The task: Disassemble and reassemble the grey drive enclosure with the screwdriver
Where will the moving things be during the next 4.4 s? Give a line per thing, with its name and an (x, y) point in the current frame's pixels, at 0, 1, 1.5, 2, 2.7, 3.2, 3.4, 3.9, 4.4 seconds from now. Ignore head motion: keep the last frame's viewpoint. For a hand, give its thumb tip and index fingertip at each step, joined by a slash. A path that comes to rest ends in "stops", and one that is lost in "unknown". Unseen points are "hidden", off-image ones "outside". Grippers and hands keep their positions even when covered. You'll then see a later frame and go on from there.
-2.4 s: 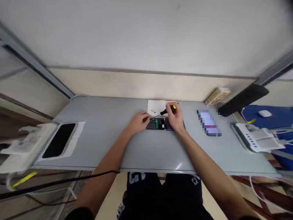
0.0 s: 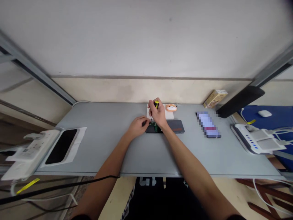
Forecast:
black and yellow screwdriver: (154, 110) (160, 111) (160, 112) (160, 112) (157, 110) (159, 111) (158, 112) (158, 112) (167, 108)
right hand: (151, 100)/(152, 105) (160, 101)/(161, 107) (161, 100)/(163, 107) (159, 101)/(163, 106) (161, 99)/(155, 103) (168, 99)/(156, 103) (162, 101)/(161, 107) (155, 103)/(159, 107) (161, 107)/(157, 104)

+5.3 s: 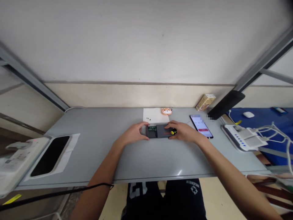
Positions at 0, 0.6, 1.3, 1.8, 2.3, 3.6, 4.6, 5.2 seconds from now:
black and yellow screwdriver: (174, 131) (175, 116) (164, 118) (170, 117) (168, 120) (164, 118) (177, 120) (179, 120)
grey enclosure cover with red lettering: (164, 131) (159, 130) (158, 127) (157, 126) (158, 126) (157, 126) (161, 127) (160, 127)
left hand: (149, 139)/(149, 126) (153, 139)/(155, 126) (151, 127)/(152, 126) (149, 122)/(151, 126) (149, 129)/(150, 124) (148, 129)/(149, 128) (158, 128)/(161, 126) (157, 129)/(163, 126)
right hand: (170, 138)/(165, 130) (185, 106)/(176, 112) (169, 113)/(165, 117) (180, 109)/(173, 115) (176, 111)/(170, 117) (171, 113)/(166, 117) (184, 112)/(182, 117) (187, 112)/(183, 116)

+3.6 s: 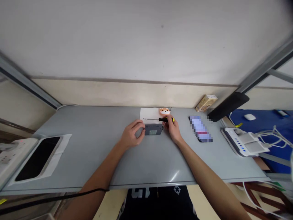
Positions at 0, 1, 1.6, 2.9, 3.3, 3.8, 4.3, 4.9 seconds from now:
black and yellow screwdriver: (162, 119) (176, 122) (177, 121) (161, 120) (160, 120) (164, 118) (168, 119) (166, 120)
left hand: (144, 131)/(145, 130) (155, 130)/(158, 128) (154, 131)/(160, 128) (146, 127)/(146, 124) (147, 126)/(146, 125) (149, 137)/(149, 126) (145, 121)/(148, 124) (148, 130)/(147, 123)
right hand: (169, 115)/(163, 118) (183, 113)/(180, 119) (186, 113)/(182, 118) (166, 117)/(161, 119) (166, 118)/(160, 119) (175, 113)/(166, 116) (179, 111)/(171, 116) (175, 113)/(168, 118)

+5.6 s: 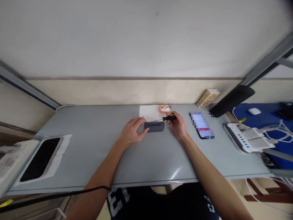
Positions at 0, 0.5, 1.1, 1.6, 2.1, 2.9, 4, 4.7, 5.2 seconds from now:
black and yellow screwdriver: (165, 119) (163, 115) (159, 117) (175, 119) (176, 119) (176, 120) (176, 119) (177, 118) (177, 117)
left hand: (147, 128)/(147, 123) (147, 129)/(147, 127) (142, 124)/(145, 124) (152, 129)/(155, 126) (153, 131)/(159, 124) (152, 130)/(159, 126) (153, 130)/(159, 124) (152, 130)/(159, 125) (154, 131)/(161, 126)
right hand: (174, 111)/(167, 116) (170, 111)/(164, 114) (165, 115)/(160, 115) (184, 114)/(182, 116) (185, 114)/(184, 117) (185, 114)/(184, 117) (184, 115)/(182, 117) (186, 114)/(185, 116) (185, 114)/(185, 116)

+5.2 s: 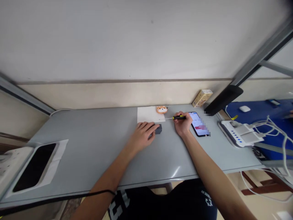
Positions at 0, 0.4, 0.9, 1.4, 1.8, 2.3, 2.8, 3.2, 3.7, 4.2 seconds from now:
black and yellow screwdriver: (175, 117) (178, 116) (177, 131) (173, 135) (160, 138) (175, 132) (174, 133) (176, 133) (176, 128) (178, 124)
left hand: (153, 131)/(160, 126) (146, 131)/(149, 125) (147, 126)/(147, 123) (146, 126)/(148, 127) (145, 125)/(149, 124) (151, 131)/(155, 131) (153, 136)/(157, 136) (157, 140)/(159, 136) (156, 134)/(157, 136) (143, 117)/(143, 117)
right hand: (182, 114)/(182, 116) (187, 109)/(185, 113) (179, 122)/(176, 131) (176, 125)/(172, 135) (162, 132)/(159, 139) (179, 123)/(175, 132) (178, 122)/(174, 132) (181, 123)/(176, 132) (183, 118)/(178, 125) (185, 115)/(181, 120)

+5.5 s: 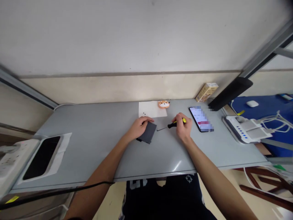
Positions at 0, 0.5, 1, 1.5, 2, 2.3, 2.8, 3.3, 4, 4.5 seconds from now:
black and yellow screwdriver: (172, 125) (167, 132) (176, 120) (173, 113) (172, 112) (173, 112) (180, 113) (175, 129) (178, 127) (175, 128)
grey enclosure cover with red lettering: (148, 132) (149, 133) (149, 136) (145, 131) (145, 131) (146, 133) (152, 127) (154, 130) (158, 129) (167, 126)
left hand: (147, 121)/(153, 122) (150, 122)/(155, 124) (159, 129)/(159, 130) (143, 108)/(143, 108) (141, 123)/(144, 117) (144, 135)/(146, 125) (148, 125)/(148, 120) (153, 139)/(150, 130) (155, 139)/(154, 128) (152, 140)/(154, 123)
right hand: (178, 115)/(173, 124) (169, 120)/(167, 131) (184, 110)/(178, 117) (185, 107)/(178, 103) (183, 107)/(175, 105) (182, 108)/(174, 111) (190, 106)/(181, 111) (178, 118)/(176, 130) (192, 121)/(180, 128) (184, 117)/(175, 128)

